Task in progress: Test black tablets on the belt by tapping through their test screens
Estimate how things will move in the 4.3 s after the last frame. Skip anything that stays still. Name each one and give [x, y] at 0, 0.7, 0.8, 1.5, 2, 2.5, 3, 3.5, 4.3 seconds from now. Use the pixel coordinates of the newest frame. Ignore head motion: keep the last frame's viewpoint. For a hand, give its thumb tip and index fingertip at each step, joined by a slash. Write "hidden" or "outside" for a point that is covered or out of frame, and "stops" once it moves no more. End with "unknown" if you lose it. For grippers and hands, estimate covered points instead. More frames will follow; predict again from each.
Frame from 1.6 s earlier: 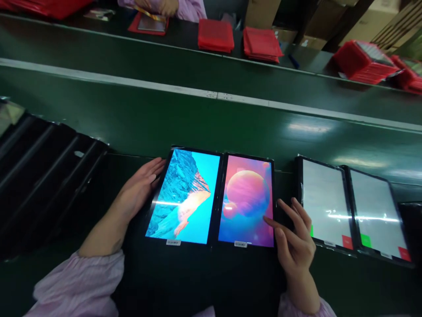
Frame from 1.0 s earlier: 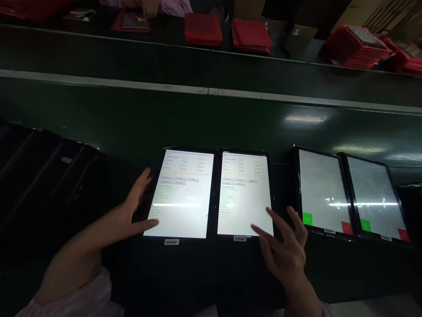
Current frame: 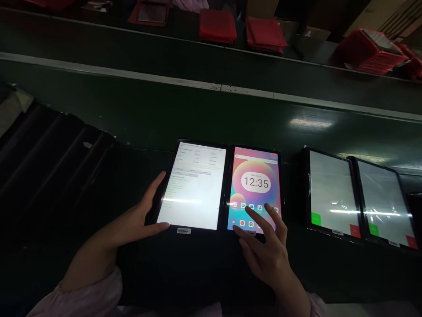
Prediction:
left hand: [168, 214]/[160, 172] [167, 211]/[162, 171] [165, 210]/[160, 171] [168, 208]/[163, 171] [166, 164]/[166, 158] [176, 159]/[170, 152] [173, 160]/[170, 152] [173, 161]/[170, 154] [173, 163]/[172, 155]
right hand: [245, 232]/[233, 228] [254, 228]/[242, 228] [253, 229]/[241, 228] [290, 204]/[275, 202] [276, 184]/[266, 183] [280, 185]/[270, 187] [246, 195]/[238, 192] [276, 184]/[265, 183] [248, 186]/[237, 183]

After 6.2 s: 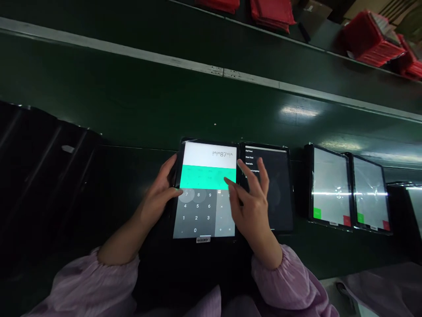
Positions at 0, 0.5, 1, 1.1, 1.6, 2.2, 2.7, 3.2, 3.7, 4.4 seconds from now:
left hand: [183, 184]/[180, 154] [180, 172]/[178, 149] [186, 159]/[182, 137] [187, 158]/[182, 137] [185, 158]/[183, 138] [182, 160]/[183, 136] [187, 158]/[183, 136] [187, 152]/[186, 134] stops
right hand: [233, 185]/[222, 178] [274, 173]/[263, 166] [297, 178]/[282, 169] [297, 179]/[283, 170] [264, 187]/[250, 183] [274, 184]/[260, 183] [267, 172]/[262, 161] [289, 171]/[277, 163] [278, 177]/[265, 173] [278, 178]/[266, 172]

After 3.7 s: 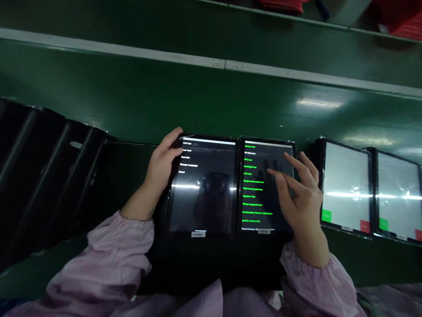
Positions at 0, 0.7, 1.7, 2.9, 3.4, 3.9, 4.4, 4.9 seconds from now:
black tablet with barcode label: hidden hidden hidden hidden [197, 269] [295, 219] [279, 197] [270, 194]
black tablet with wrinkled screen film: hidden hidden hidden hidden hidden [164, 190] [198, 184] [199, 187]
left hand: [182, 147]/[183, 129] [183, 147]/[183, 129] [153, 165]/[155, 134] unknown
right hand: [278, 174]/[266, 169] [279, 174]/[267, 168] [321, 177]/[299, 168] outside/[37, 173] [234, 286]/[230, 201] [325, 226]/[308, 201] [306, 203]/[313, 178] [289, 169]/[298, 155]

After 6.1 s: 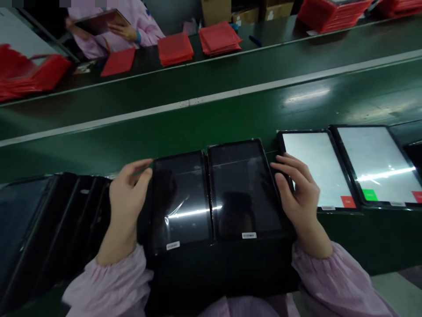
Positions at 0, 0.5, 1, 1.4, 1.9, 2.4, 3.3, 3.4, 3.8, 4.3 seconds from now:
left hand: [151, 169]/[151, 162] [158, 200]/[153, 180] [158, 192]/[149, 176] [152, 196]/[151, 184] [172, 234]/[147, 204] [162, 221]/[147, 200] [165, 235]/[149, 201] [170, 237]/[147, 200] [161, 214]/[143, 196] [159, 230]/[151, 201]
right hand: [277, 174]/[269, 165] [278, 208]/[260, 207] [279, 201]/[261, 192] [275, 226]/[259, 227] [264, 217]/[249, 211] [253, 230]/[239, 231] [245, 228]/[235, 229] stops

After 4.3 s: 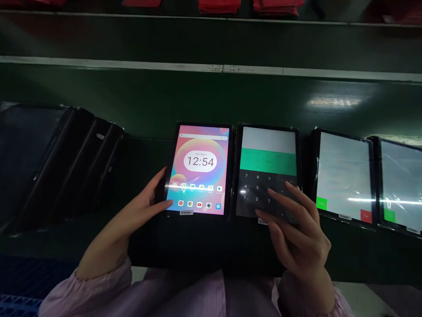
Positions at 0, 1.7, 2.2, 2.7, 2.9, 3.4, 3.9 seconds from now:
right hand: [271, 216]/[256, 213] [262, 183]/[252, 181] [306, 168]/[292, 165] [299, 168]/[283, 165] [289, 168]/[276, 164] [216, 166]/[210, 159] [219, 164]/[214, 161]

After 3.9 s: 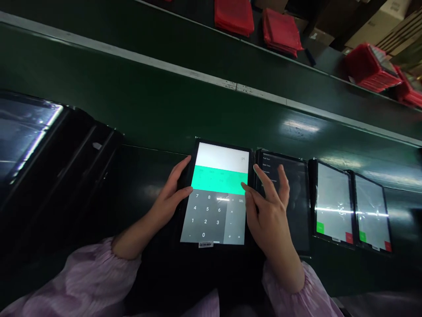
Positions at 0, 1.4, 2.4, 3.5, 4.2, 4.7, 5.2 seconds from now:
left hand: [190, 181]/[189, 157] [194, 184]/[190, 157] [195, 183]/[190, 157] [193, 187]/[190, 157] [193, 185]/[190, 158] [194, 168]/[192, 148] [202, 157]/[198, 137]
right hand: [246, 193]/[234, 185] [251, 200]/[237, 196] [248, 205]/[235, 208] [248, 192]/[239, 184] [247, 194]/[235, 183] [292, 187]/[280, 176] [333, 192]/[311, 180]

